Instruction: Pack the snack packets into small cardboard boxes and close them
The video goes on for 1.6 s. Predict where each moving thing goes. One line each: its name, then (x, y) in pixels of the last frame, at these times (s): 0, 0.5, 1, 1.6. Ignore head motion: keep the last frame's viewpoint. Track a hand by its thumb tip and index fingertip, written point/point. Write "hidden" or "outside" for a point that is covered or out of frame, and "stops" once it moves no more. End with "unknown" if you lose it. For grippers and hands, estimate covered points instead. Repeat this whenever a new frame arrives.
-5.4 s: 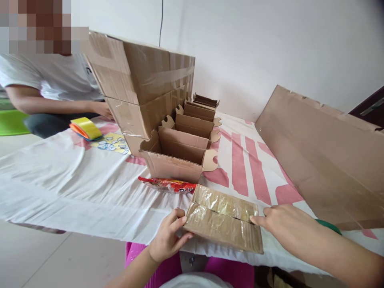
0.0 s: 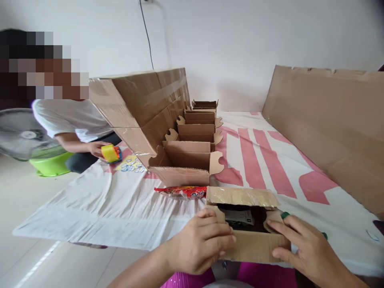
left hand: (224, 249)/(238, 241) (225, 238)/(225, 223) (206, 226)/(218, 226) (210, 221)/(206, 197)
right hand: (274, 247)/(270, 223) (268, 236)/(262, 220) (257, 225)/(255, 190) (256, 218)/(249, 188)

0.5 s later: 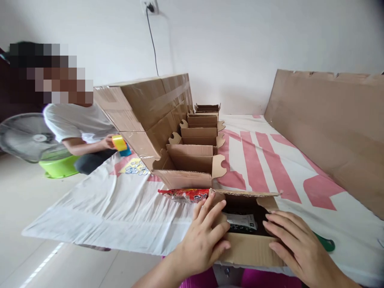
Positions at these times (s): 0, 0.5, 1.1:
left hand: (228, 243)/(228, 228) (208, 231)/(220, 230) (213, 225)/(208, 200)
right hand: (272, 242)/(265, 225) (260, 230)/(258, 194) (259, 223)/(252, 192)

